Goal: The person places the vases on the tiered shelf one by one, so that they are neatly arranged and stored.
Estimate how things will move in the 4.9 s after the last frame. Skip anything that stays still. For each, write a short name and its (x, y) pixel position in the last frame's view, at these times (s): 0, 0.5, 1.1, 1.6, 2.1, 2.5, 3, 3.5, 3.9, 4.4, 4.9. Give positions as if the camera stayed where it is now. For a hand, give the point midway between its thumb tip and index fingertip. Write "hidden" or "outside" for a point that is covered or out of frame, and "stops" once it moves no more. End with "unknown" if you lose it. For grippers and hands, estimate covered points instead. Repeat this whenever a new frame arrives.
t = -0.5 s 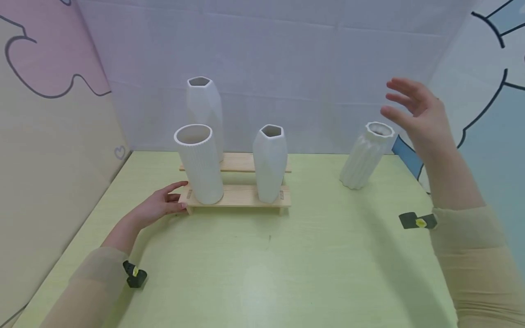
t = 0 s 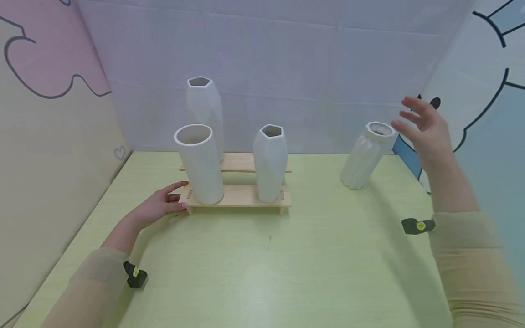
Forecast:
white ribbed vase: (367, 156) (367, 156) (367, 156) (366, 157) (366, 157) (366, 156) (365, 156) (363, 150) (360, 145) (353, 140) (347, 134)
right hand: (397, 110) (395, 124) (386, 131) (382, 129) (379, 127) (378, 128) (377, 127) (375, 119) (372, 113) (363, 106) (357, 99)

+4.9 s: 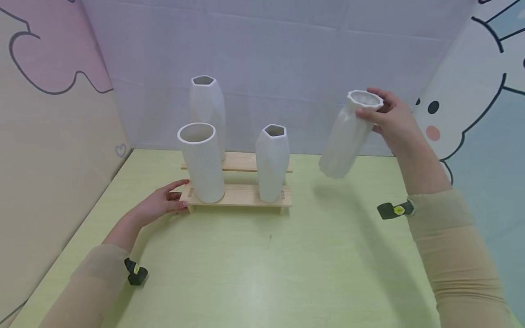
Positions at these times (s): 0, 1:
white ribbed vase: (349, 135) (335, 119)
right hand: (359, 100) (346, 80)

